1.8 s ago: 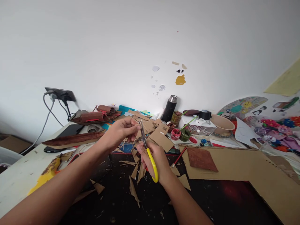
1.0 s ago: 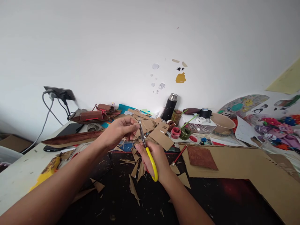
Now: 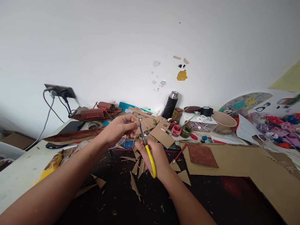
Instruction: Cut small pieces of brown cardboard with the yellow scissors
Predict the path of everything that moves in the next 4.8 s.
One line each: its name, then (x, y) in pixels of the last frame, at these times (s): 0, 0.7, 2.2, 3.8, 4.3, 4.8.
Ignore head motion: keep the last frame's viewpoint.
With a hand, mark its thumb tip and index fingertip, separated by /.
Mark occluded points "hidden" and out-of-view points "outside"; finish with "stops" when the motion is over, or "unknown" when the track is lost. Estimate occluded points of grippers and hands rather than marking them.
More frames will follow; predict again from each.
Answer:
right hand: (134, 143)/(139, 150) (133, 145)/(136, 145) (135, 141)/(140, 150) (128, 155)/(135, 146) (130, 153)/(134, 146) (136, 141)/(139, 146)

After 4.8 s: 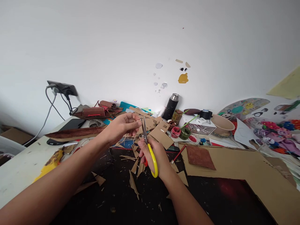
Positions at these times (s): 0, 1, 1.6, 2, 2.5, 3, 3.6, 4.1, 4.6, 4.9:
scissors with yellow and red handles: (148, 147) (148, 147) (147, 147) (147, 147) (147, 146) (152, 144) (166, 135) (174, 131) stops
small brown cardboard piece: (141, 120) (141, 122) (141, 122) (140, 122) (140, 121) (141, 122) (143, 126) hidden hidden hidden
left hand: (144, 123)/(139, 122) (145, 126)/(140, 124) (145, 126)/(140, 123) (145, 126)/(139, 124) (145, 125)/(140, 124) (144, 125)/(141, 124) (146, 129)/(144, 127) (158, 162)/(156, 162) (159, 157)/(157, 155) (158, 161)/(159, 153)

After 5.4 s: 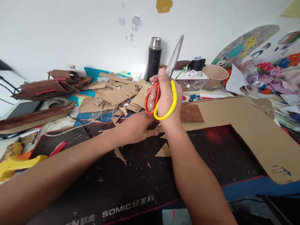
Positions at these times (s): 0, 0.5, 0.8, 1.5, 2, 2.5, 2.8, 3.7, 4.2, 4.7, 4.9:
scissors with yellow and red handles: (165, 81) (159, 83) (157, 84) (151, 89) (129, 105) (127, 110) stops
angular brown cardboard piece: hidden hidden hidden (110, 100) (59, 57) (61, 57) (69, 61) (79, 70) (82, 73) stops
left hand: (157, 132)/(160, 123) (161, 136)/(168, 129) (163, 137)/(167, 131) (121, 106)/(118, 103) (91, 67)/(88, 80) (103, 74)/(98, 84) (110, 80)/(103, 87) (115, 85)/(113, 97) (116, 85)/(112, 97) stops
right hand: (163, 60)/(150, 82) (155, 64)/(144, 85) (151, 66)/(144, 85) (141, 74)/(137, 91) (115, 97)/(116, 103) (112, 104)/(118, 113) (111, 106)/(120, 115) (111, 105)/(119, 114) (112, 106)/(119, 114) (114, 106)/(119, 113) (115, 106)/(121, 116)

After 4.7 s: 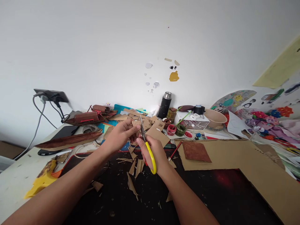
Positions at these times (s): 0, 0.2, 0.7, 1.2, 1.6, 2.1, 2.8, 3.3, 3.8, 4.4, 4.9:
left hand: (144, 126)/(136, 132) (144, 126)/(138, 132) (145, 126)/(137, 132) (143, 127)/(138, 131) (141, 126)/(135, 132) (140, 125)/(134, 131) (138, 123)/(131, 129) (140, 124)/(133, 130) stops

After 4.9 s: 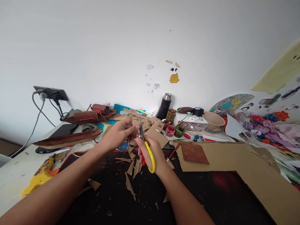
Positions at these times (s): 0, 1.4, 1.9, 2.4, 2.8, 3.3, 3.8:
scissors with yellow and red handles: (144, 144) (145, 144) (145, 144) (148, 141) (145, 144) (155, 137) (155, 139)
angular brown cardboard piece: (136, 124) (136, 124) (136, 124) (133, 119) (133, 119) (143, 131) (145, 133)
left hand: (142, 126)/(135, 131) (141, 125)/(136, 132) (142, 127)/(136, 131) (138, 119)/(131, 124) (138, 119)/(133, 123) (146, 132)/(140, 140) (147, 133)/(140, 141)
right hand: (134, 138)/(137, 146) (135, 138)/(138, 147) (135, 138)/(139, 147) (141, 134)/(140, 143) (137, 137)/(139, 145) (147, 130)/(147, 134) (147, 132)/(147, 135)

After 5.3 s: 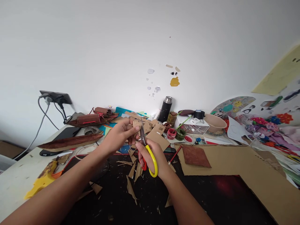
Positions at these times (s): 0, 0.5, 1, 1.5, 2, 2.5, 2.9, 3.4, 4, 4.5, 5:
left hand: (143, 128)/(137, 129) (144, 129)/(137, 132) (141, 127)/(136, 134) (142, 128)/(136, 134) (141, 128)/(135, 135) (140, 129)/(134, 134) (138, 129)/(130, 133) (138, 126)/(131, 132) (140, 128)/(131, 135) stops
right hand: (136, 142)/(138, 149) (136, 142)/(138, 149) (137, 142)/(139, 149) (138, 143)/(143, 150) (140, 143)/(141, 150) (140, 144)/(141, 151) (138, 145)/(141, 152) (132, 148)/(135, 150) (136, 143)/(138, 151) stops

